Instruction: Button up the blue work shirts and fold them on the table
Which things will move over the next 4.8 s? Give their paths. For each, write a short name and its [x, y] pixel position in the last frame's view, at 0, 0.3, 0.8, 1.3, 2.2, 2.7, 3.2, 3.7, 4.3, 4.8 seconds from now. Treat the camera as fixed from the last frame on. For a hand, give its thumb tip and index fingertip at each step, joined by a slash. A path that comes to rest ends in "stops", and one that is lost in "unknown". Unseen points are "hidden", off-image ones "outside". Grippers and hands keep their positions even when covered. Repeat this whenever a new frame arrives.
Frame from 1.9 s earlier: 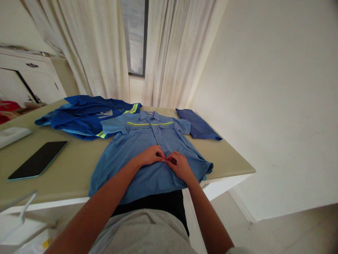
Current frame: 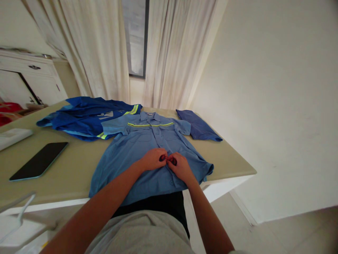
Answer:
left hand: [165, 161]/[165, 161] [165, 162]/[165, 162] [164, 160]/[165, 161] [162, 154]/[159, 160] [165, 156]/[159, 160] [165, 155]/[160, 159] [163, 158]/[159, 159] [164, 157]/[160, 159] [163, 158]/[159, 160] [165, 155]/[163, 158]
right hand: [169, 161]/[168, 161] [168, 162]/[167, 162] [168, 162]/[167, 161] [167, 157]/[166, 157] [165, 155]/[165, 155] [167, 155]/[166, 156] [166, 157]/[164, 157] [166, 158]/[164, 157] [165, 159]/[163, 159] [166, 157]/[165, 157]

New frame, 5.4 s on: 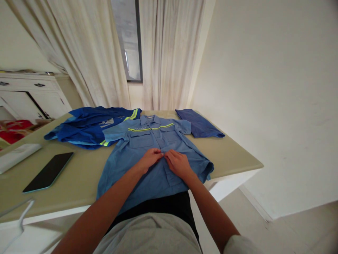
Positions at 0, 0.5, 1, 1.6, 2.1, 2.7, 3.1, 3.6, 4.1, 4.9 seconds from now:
light blue short-sleeved work shirt with thin yellow stripe: [154, 154] [155, 153] [154, 153] [154, 152] [154, 157] [154, 162] [155, 163] [156, 160] [155, 155] [158, 156]
left hand: [166, 154]/[162, 155] [168, 155]/[164, 159] [167, 160]/[164, 160] [166, 158]/[167, 159] [146, 195]/[154, 187] [141, 221]/[148, 197] [169, 150]/[170, 143] [168, 149]/[167, 140] [172, 133]/[168, 126] [142, 122]/[140, 123]
right hand: [167, 157]/[164, 159] [168, 155]/[168, 155] [167, 156]/[168, 157] [183, 162]/[178, 156] [206, 177]/[202, 173] [204, 194]/[198, 184] [189, 127]/[193, 128] [198, 118]/[199, 121] [194, 123]/[199, 118] [169, 124]/[169, 120]

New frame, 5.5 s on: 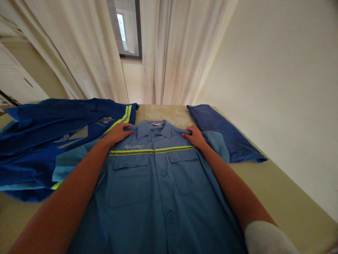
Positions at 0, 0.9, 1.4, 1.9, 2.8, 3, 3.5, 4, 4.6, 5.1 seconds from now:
light blue short-sleeved work shirt with thin yellow stripe: [158, 187] [159, 193] [160, 196] [155, 202] [156, 208] [154, 206] [154, 206] [155, 204] [155, 202] [154, 201]
left hand: [136, 132]/[136, 129] [127, 148]/[127, 145] [141, 167]/[145, 162] [90, 151]/[78, 147] [102, 161]/[98, 127] [110, 186]/[114, 159] [92, 179]/[97, 163] [95, 165]/[103, 151] [141, 141]/[142, 141] [136, 136]/[128, 143]
right hand: [182, 134]/[184, 133] [184, 138]/[189, 141] [178, 146]/[179, 145] [148, 169]/[144, 151] [144, 174]/[140, 158] [144, 174]/[141, 158] [145, 174]/[140, 149] [151, 161]/[141, 155] [149, 169]/[142, 158] [147, 169]/[144, 165]

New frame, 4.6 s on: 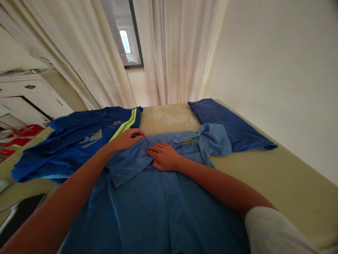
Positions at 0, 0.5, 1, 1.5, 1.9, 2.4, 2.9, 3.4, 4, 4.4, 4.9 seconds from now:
light blue short-sleeved work shirt with thin yellow stripe: [160, 189] [160, 189] [161, 188] [164, 187] [162, 185] [162, 187] [162, 187] [163, 188] [163, 195] [161, 226] [160, 215]
left hand: [143, 137]/[145, 138] [139, 134]/[134, 141] [161, 151]/[162, 139] [197, 148]/[195, 137] [188, 139]/[191, 136] [183, 135]/[182, 133] [175, 143]/[178, 139] [179, 137]/[176, 139] [173, 141]/[173, 135] [134, 225]/[135, 196] unknown
right hand: [153, 161]/[146, 153] [150, 161]/[149, 158] [175, 127]/[178, 127] [213, 136]/[218, 135] [195, 150]/[193, 138] [201, 150]/[193, 141] [199, 157]/[193, 143] [205, 155]/[194, 146] [194, 159]/[184, 154] [198, 175]/[187, 171] outside

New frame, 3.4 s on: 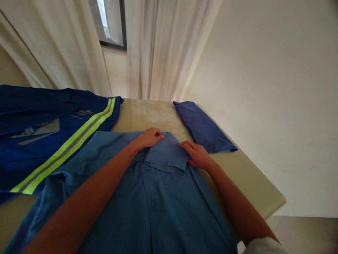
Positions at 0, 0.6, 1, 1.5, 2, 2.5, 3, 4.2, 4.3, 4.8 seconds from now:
light blue short-sleeved work shirt with thin yellow stripe: [144, 190] [144, 210] outside [136, 246] hidden [122, 245] [130, 239] [200, 238] [233, 226] [207, 125]
left hand: [164, 136]/[161, 138] [158, 141]/[157, 134] [107, 244]/[110, 206] unknown
right hand: [187, 155]/[178, 147] [178, 160]/[168, 154] [182, 175]/[172, 172] outside outside [195, 153]/[197, 150] [211, 213]/[207, 195] [243, 187]/[229, 176] unknown

